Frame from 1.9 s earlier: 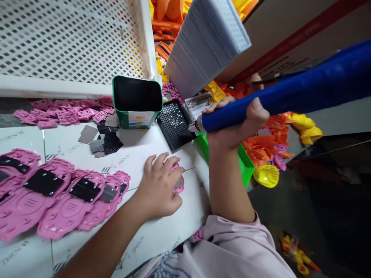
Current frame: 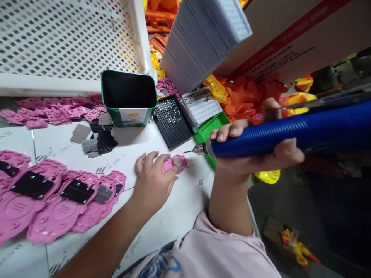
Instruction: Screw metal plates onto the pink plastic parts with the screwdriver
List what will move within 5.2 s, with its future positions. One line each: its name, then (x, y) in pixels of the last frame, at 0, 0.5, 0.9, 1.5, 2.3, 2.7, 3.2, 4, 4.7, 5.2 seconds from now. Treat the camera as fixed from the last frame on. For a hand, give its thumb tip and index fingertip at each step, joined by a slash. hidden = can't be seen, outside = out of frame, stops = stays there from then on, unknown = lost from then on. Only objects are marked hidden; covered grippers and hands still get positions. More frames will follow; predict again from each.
blue electric screwdriver: (284, 135) (262, 144) (255, 155) (276, 104) (278, 64) (283, 65) (264, 153) (250, 165) (302, 175) (297, 181)
pink plastic part with grey plate: (175, 164) (174, 164) (175, 164) (175, 163) (175, 164) (176, 163) (175, 164) (174, 165) (173, 178) (46, 269)
left hand: (172, 173)/(177, 167) (174, 172)/(178, 167) (174, 174)/(178, 167) (174, 175)/(175, 169) (173, 175)/(175, 169) (173, 175)/(175, 169) (174, 175)/(175, 168) (174, 175)/(175, 169) (176, 197)/(170, 182) outside
right hand: (288, 138)/(266, 108) (264, 154)/(249, 126) (247, 169)/(244, 137) (259, 113)/(250, 92) (229, 85)/(224, 71) (243, 80)/(234, 64) (267, 162)/(253, 139) (251, 181)/(246, 140) (296, 177)/(278, 143) (282, 196)/(258, 158)

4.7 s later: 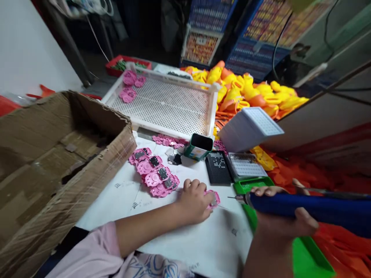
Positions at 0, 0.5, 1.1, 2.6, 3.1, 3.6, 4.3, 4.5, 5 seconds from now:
blue electric screwdriver: (307, 210) (309, 218) (311, 215) hidden (318, 216) (316, 216) (322, 215) (326, 216) (327, 215)
pink plastic part with grey plate: (212, 199) (135, 198) (134, 189) stops
pink plastic shell part: hidden hidden hidden (149, 98) (202, 133) (206, 202) (208, 199) (208, 199) (207, 196)
black metal plate: hidden hidden hidden hidden hidden hidden (184, 155) (192, 167) (206, 195)
left hand: (211, 208)/(209, 195) (129, 207)/(138, 192) (153, 160)/(149, 163) (153, 103)/(148, 99) (186, 139)/(179, 138) (192, 198)/(189, 194) (186, 156)/(183, 153) (195, 165)/(193, 161) (204, 191)/(209, 193)
right hand: (300, 207)/(289, 185) (291, 219)/(278, 194) (286, 215)/(278, 193) unknown

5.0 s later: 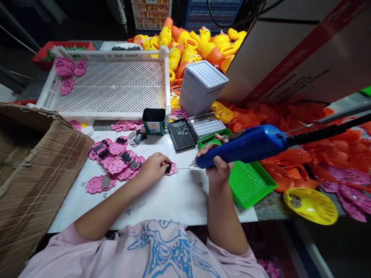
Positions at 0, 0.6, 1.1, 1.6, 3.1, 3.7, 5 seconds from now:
blue electric screwdriver: (242, 148) (245, 147) (222, 151) (212, 150) (215, 139) (215, 97) (217, 98)
left hand: (166, 164)/(171, 164) (169, 173)/(170, 163) stops
right hand: (215, 156)/(214, 142) (214, 157)/(216, 142) (213, 157)/(213, 137) (212, 156)/(212, 136) (214, 144)/(212, 127) (200, 108)/(200, 101) (207, 106)/(204, 97)

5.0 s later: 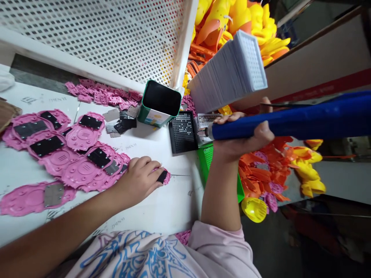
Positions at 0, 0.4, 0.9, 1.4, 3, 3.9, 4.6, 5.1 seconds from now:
blue electric screwdriver: (290, 122) (255, 188) (249, 188) (238, 202) (270, 117) (243, 194) (246, 203) (275, 120)
pink plastic shell part: (162, 177) (162, 178) (163, 177) (163, 178) (159, 186) (157, 195) stops
black metal plate: (162, 176) (163, 177) (163, 177) (163, 178) (161, 186) stops
left hand: (160, 181)/(163, 171) (160, 182)/(163, 172) (161, 183)/(163, 172) (161, 183)/(163, 173) (158, 190)/(161, 180) stops
right hand: (263, 125)/(261, 106) (245, 194)/(237, 161) (234, 192)/(227, 163) (210, 207)/(217, 169) (247, 117)/(235, 104) (222, 202)/(220, 166) (218, 209)/(217, 172) (251, 121)/(254, 105)

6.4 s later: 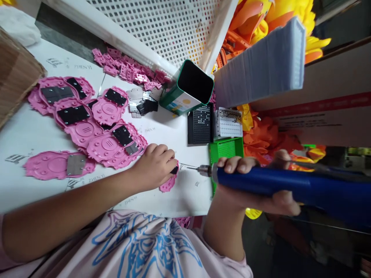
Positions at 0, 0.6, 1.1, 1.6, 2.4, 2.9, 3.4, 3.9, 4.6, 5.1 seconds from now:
blue electric screwdriver: (290, 185) (275, 201) (282, 208) (281, 223) (321, 156) (306, 136) (301, 129) (343, 140) (283, 194) (280, 193)
pink plastic shell part: (169, 179) (169, 180) (168, 180) (168, 181) (169, 178) (173, 173) (176, 173) (176, 170) stops
left hand: (171, 173)/(171, 165) (171, 172)/(172, 165) (171, 173)/(172, 165) (173, 175)/(172, 165) (169, 169)/(174, 166) (173, 183)/(176, 164) (170, 175)/(179, 166) (172, 180)/(176, 161) stops
right hand: (292, 193)/(283, 156) (254, 204)/(256, 168) (252, 207)/(256, 172) (244, 221)/(256, 183) (298, 154)/(309, 129) (301, 133)/(260, 111) (294, 129)/(260, 109) (330, 132)/(297, 105) (256, 192)/(254, 162) (254, 192)/(250, 165)

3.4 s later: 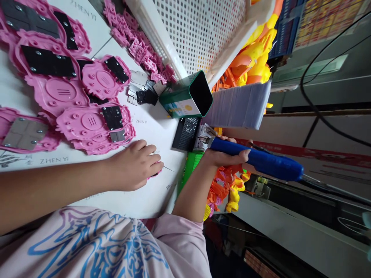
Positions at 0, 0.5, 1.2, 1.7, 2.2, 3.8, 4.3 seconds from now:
blue electric screwdriver: (256, 158) (278, 171) (247, 203) (244, 202) (246, 207) hidden hidden
right hand: (251, 156)/(237, 134) (273, 164)/(259, 139) (227, 200)/(233, 175) (225, 200)/(228, 176) (209, 197)/(196, 179) unknown

